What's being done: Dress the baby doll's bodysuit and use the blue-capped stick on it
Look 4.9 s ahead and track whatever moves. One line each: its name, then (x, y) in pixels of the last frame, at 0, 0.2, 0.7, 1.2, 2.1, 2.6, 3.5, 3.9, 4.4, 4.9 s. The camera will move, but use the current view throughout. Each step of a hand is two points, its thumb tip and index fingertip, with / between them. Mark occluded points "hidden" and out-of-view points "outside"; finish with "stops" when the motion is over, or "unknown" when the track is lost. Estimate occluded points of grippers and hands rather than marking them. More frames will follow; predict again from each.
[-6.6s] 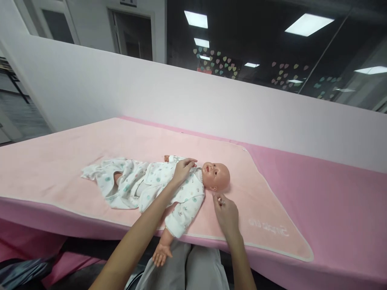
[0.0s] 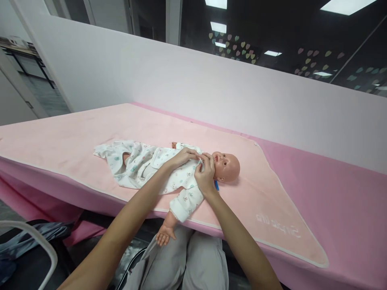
small white tape measure: (201, 164) (201, 163) (200, 163) (200, 162) (199, 161) (200, 161) (201, 162) (200, 167) (189, 165) (188, 166)
left hand: (198, 159)/(201, 160) (198, 159)/(200, 160) (198, 158)/(200, 160) (197, 158)/(199, 160) (199, 163)/(203, 162) (201, 163)/(203, 161) (200, 160)/(202, 161) (183, 152)/(185, 157) (182, 161)/(184, 164) (185, 169)/(187, 164)
right hand: (203, 164)/(198, 156) (202, 163)/(197, 158) (200, 163)/(196, 158) (201, 164)/(198, 155) (205, 163)/(199, 159) (205, 164)/(199, 159) (202, 161)/(199, 159) (203, 166)/(197, 162) (192, 166)/(191, 165) (194, 166)/(193, 166)

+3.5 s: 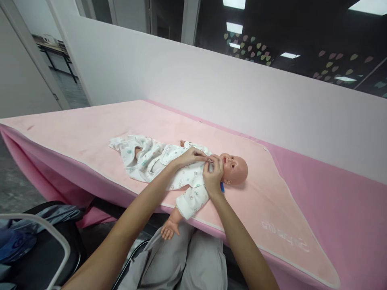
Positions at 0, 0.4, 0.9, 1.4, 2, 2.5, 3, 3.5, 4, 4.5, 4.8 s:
small white tape measure: (209, 162) (208, 167) (197, 164) (196, 165) (197, 165) (197, 164) (196, 164) (196, 165) (197, 165) (188, 168) (188, 166)
left hand: (208, 160)/(209, 161) (192, 150)/(193, 156) (191, 160)/(192, 162) (193, 168)/(196, 162) (192, 164)/(195, 162) (192, 164)/(193, 161) (192, 164)/(192, 160) (193, 165)/(194, 162) (193, 165)/(193, 163) (174, 167)/(176, 166) (173, 163)/(176, 164)
right hand: (210, 161)/(207, 159) (211, 166)/(206, 161) (200, 165)/(199, 164) (202, 165)/(201, 166) (201, 166)/(201, 167) (201, 166)/(200, 167) (202, 166)/(200, 168) stops

